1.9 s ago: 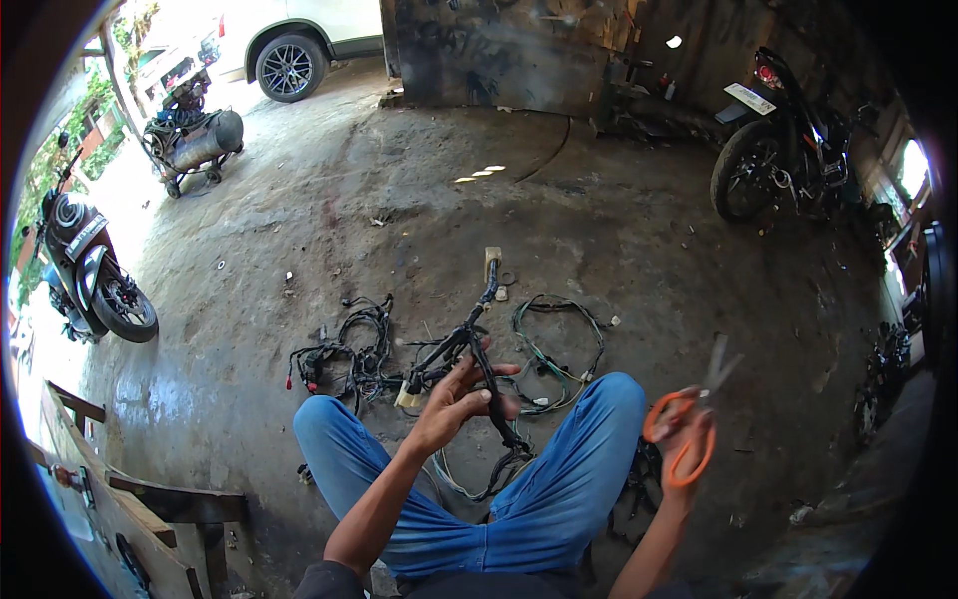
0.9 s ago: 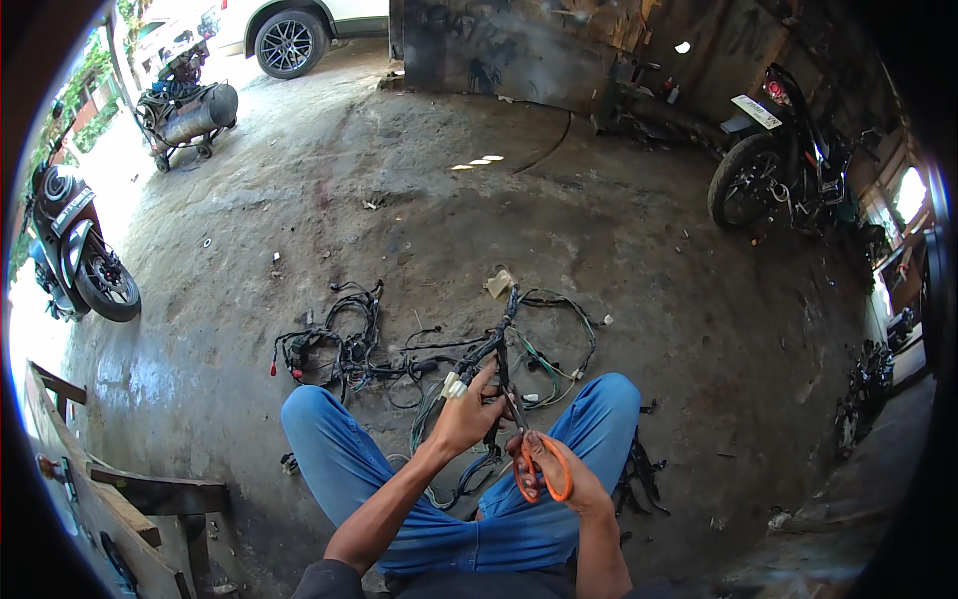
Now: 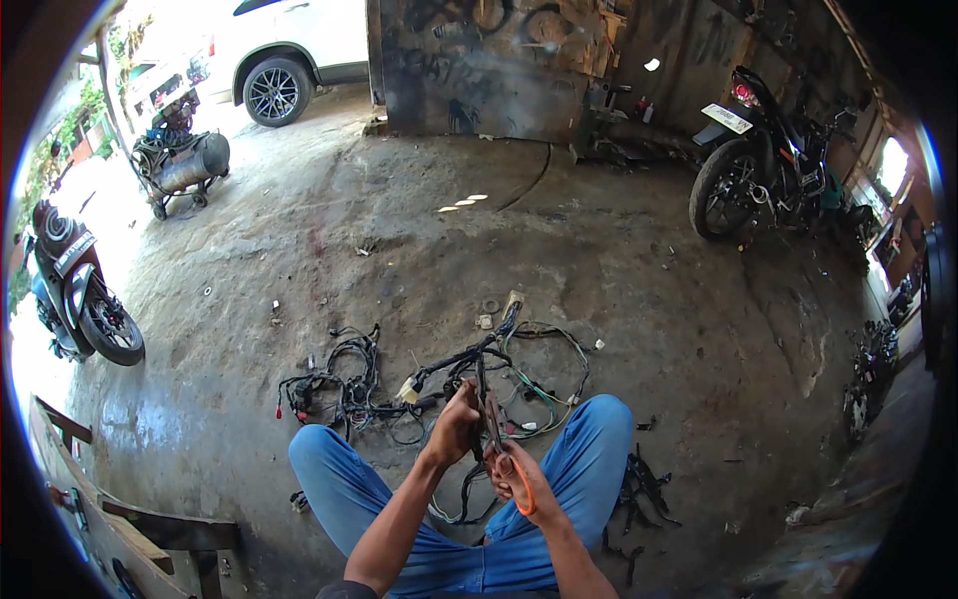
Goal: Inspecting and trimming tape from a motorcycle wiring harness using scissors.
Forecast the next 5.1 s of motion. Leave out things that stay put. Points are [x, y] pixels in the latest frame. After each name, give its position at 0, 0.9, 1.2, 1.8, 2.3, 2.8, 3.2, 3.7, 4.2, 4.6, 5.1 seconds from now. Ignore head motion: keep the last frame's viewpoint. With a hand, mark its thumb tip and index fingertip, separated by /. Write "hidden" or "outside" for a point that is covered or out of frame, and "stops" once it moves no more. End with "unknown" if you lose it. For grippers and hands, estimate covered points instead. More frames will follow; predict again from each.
orange-handled scissors: [504, 457] [525, 463] [534, 464] [531, 462] [521, 462] [519, 452] [521, 440] [629, 357] [511, 456] [512, 454] [517, 439]
black motorcycle wiring harness: [470, 362] [490, 378] [490, 378] [492, 387] [490, 382] [488, 374] [499, 360] [495, 417] [465, 361] [468, 372] [483, 367]
left hand: [474, 397]/[488, 386] [492, 409]/[515, 412] [506, 417]/[514, 417] [504, 422]/[505, 407] [502, 420]/[505, 413] [507, 412]/[516, 404] [502, 398]/[519, 398] [492, 445]/[505, 446] [481, 404]/[488, 381] [494, 416]/[491, 392] [497, 416]/[492, 394]
right hand: [505, 453]/[488, 457] [545, 454]/[508, 462] [545, 452]/[515, 466] [534, 454]/[514, 468] [524, 457]/[505, 468] [515, 446]/[506, 448] [519, 434]/[507, 431] [638, 355]/[611, 363] [521, 445]/[492, 461] [503, 440]/[492, 455] [507, 423]/[502, 437]

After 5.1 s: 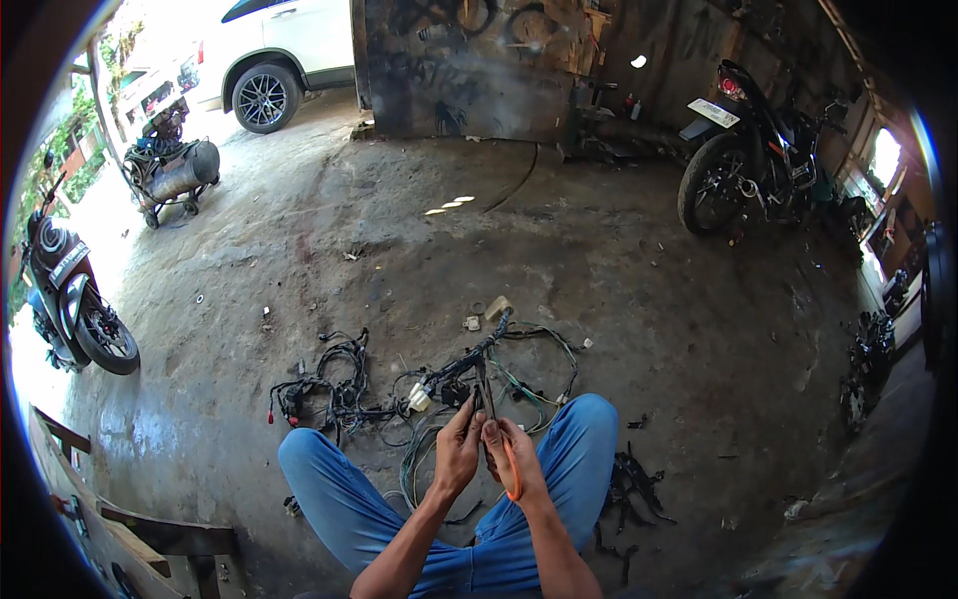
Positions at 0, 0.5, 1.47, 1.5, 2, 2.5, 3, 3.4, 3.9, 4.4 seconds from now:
orange-handled scissors: [500, 440] [505, 423] [501, 440] [503, 439] [490, 467] [484, 455] [491, 451] [497, 453] [505, 467] [487, 464]
black motorcycle wiring harness: [465, 368] [464, 368] [461, 373] [462, 372] [442, 369] [442, 372] [450, 377] [458, 391] [459, 390] [452, 387]
left hand: [481, 417]/[476, 396] [477, 414]/[474, 394] [471, 423]/[467, 405] [469, 421]/[466, 404] [446, 391]/[465, 373] [455, 392]/[474, 380] [455, 397]/[479, 385] [465, 414]/[485, 422] [469, 415]/[486, 404] [460, 413]/[477, 398]
right hand: [489, 425]/[485, 438] [501, 402]/[486, 424] [495, 424]/[484, 442] [496, 424]/[487, 438] [499, 450]/[472, 476] [482, 436]/[466, 461] [490, 428]/[471, 454] [501, 424]/[481, 451] [521, 443]/[488, 470] [493, 447]/[467, 473]

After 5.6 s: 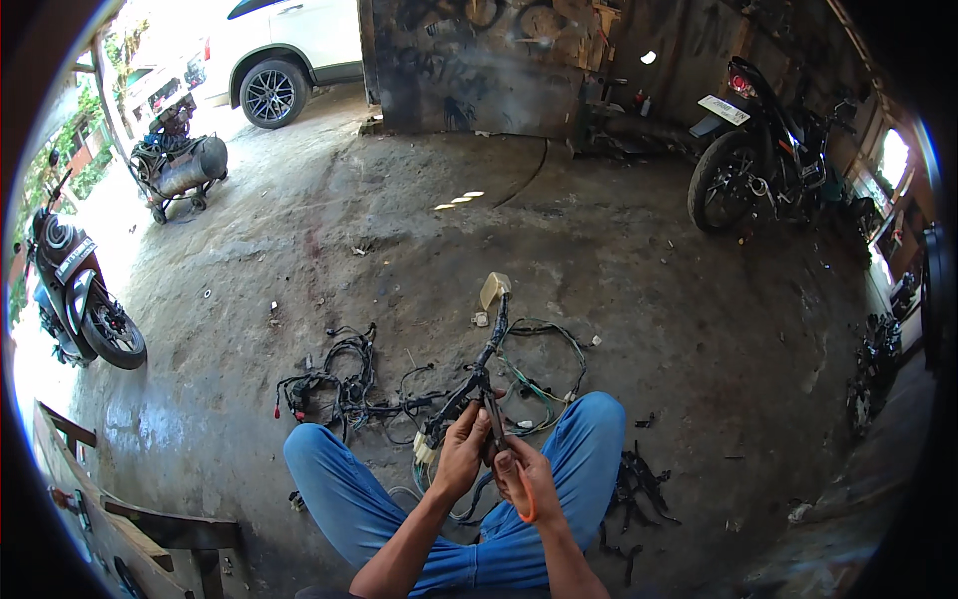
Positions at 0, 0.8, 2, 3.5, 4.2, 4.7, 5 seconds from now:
orange-handled scissors: [506, 458] [497, 456] [497, 481] hidden hidden hidden hidden
black motorcycle wiring harness: [473, 382] [466, 378] [470, 390] [418, 364] [416, 360] [432, 360] [441, 368]
left hand: [482, 411]/[498, 397] [471, 417]/[484, 404] [443, 378]/[483, 394] [423, 350]/[435, 339] [419, 353]/[421, 340] [432, 364]/[430, 341] [439, 368]/[439, 348]
right hand: [496, 455]/[491, 449] [472, 454]/[487, 435] [508, 472]/[478, 478] [614, 469]/[619, 466] [432, 366]/[440, 354] [451, 356]/[452, 359] [460, 362]/[454, 371]

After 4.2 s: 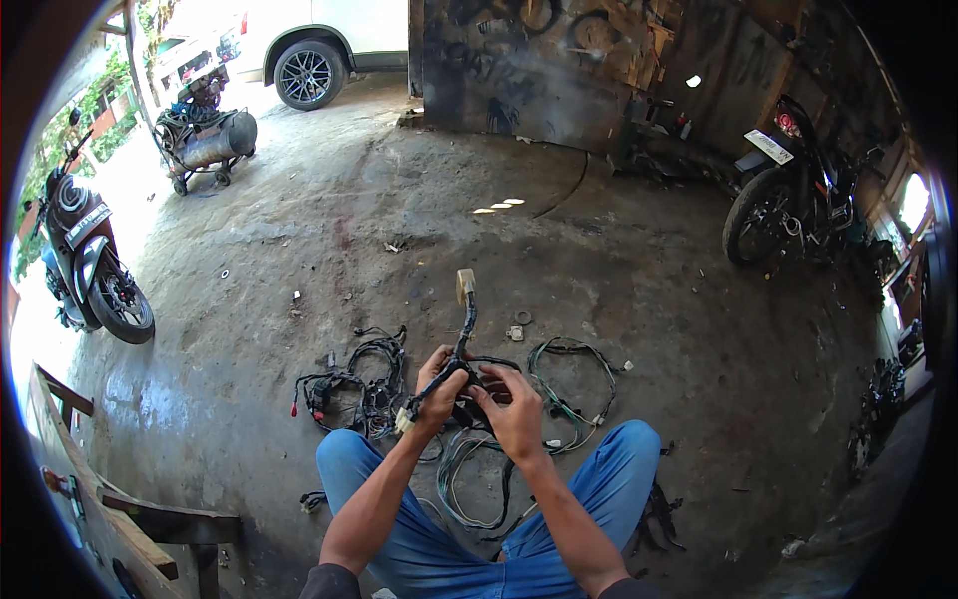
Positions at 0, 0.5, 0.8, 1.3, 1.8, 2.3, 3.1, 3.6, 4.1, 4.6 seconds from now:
black motorcycle wiring harness: [461, 377] [474, 377] [481, 385] [475, 385] [493, 390] [485, 393] [453, 392] [455, 395] [469, 420] [496, 408]
left hand: [464, 370]/[466, 356] [473, 380]/[473, 357] [480, 385]/[482, 364] [477, 387]/[472, 368] [492, 401]/[488, 373] [488, 386]/[484, 374] [446, 366]/[452, 360] [440, 369]/[451, 366] [454, 390]/[466, 398] [486, 382]/[491, 388]
right hand: [481, 387]/[488, 374] [494, 374]/[494, 377] [500, 379]/[492, 388] [484, 390]/[489, 379] [507, 382]/[501, 385] [513, 389]/[508, 393] [659, 515]/[658, 517] [673, 438]/[675, 428] [483, 434]/[486, 405] [528, 397]/[519, 387]

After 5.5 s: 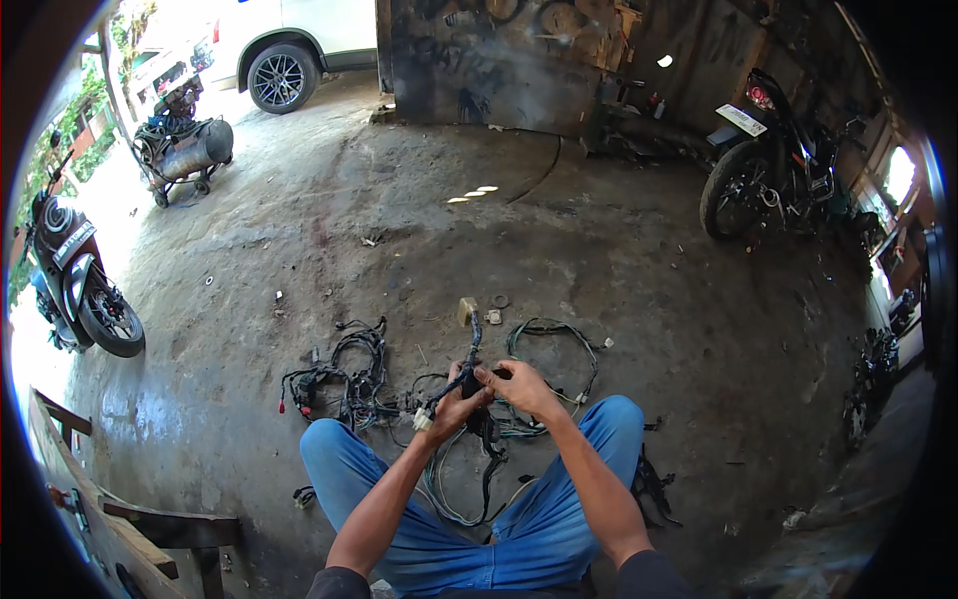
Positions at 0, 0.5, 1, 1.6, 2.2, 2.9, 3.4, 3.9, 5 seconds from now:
black motorcycle wiring harness: [472, 382] [472, 375] [444, 392] [445, 378] [452, 396] [454, 400] [456, 400] [473, 382] [474, 386]
left hand: [490, 388]/[479, 373] [485, 382]/[477, 379] [462, 401]/[459, 388] [421, 352]/[453, 347] [438, 380]/[457, 367] [456, 395]/[461, 379] [426, 378]/[464, 369] [458, 387]/[457, 378] [436, 380]/[436, 362]
right hand: [479, 372]/[495, 381] [485, 339]/[491, 349] [580, 270]/[581, 279] [671, 449]/[677, 443] [472, 409]/[473, 394] [479, 410]/[479, 397] [480, 412]/[484, 400] [499, 388]/[501, 379] [481, 422]/[486, 413]

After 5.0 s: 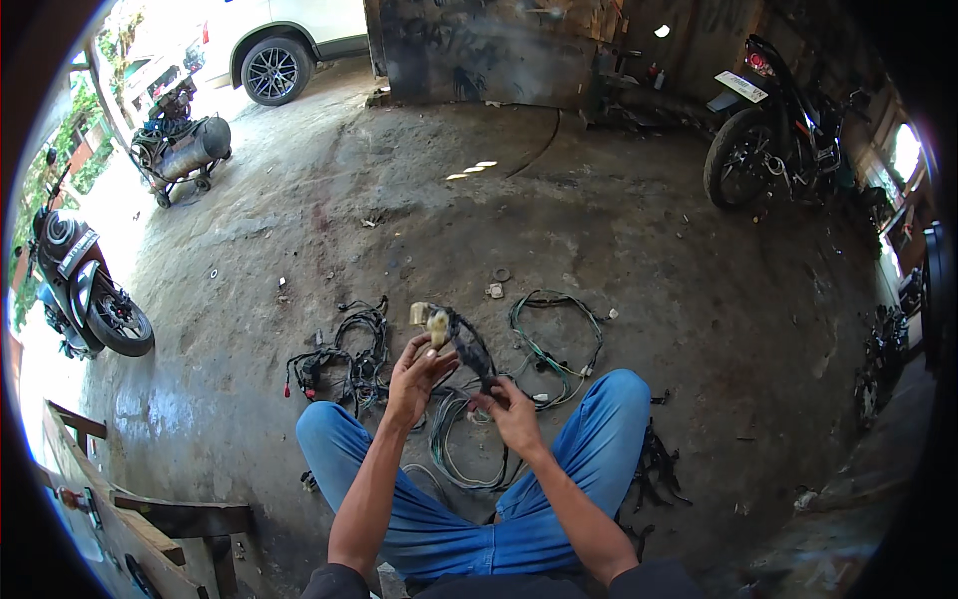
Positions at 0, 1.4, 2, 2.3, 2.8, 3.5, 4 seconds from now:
black motorcycle wiring harness: [470, 359] [465, 313] [464, 338] [465, 354] [466, 386] [468, 400] [468, 385]
left hand: [430, 354]/[431, 337] [340, 330]/[354, 295] [359, 362]/[357, 341] [363, 371]/[365, 350] [385, 367]/[401, 314] [402, 328]/[405, 308] [434, 366]/[424, 372]
right hand: [479, 396]/[485, 387] [564, 273]/[564, 268] [586, 259]/[580, 260] [587, 261]/[580, 265] [577, 269]/[567, 260] [571, 293]/[567, 279] [580, 275]/[571, 253]

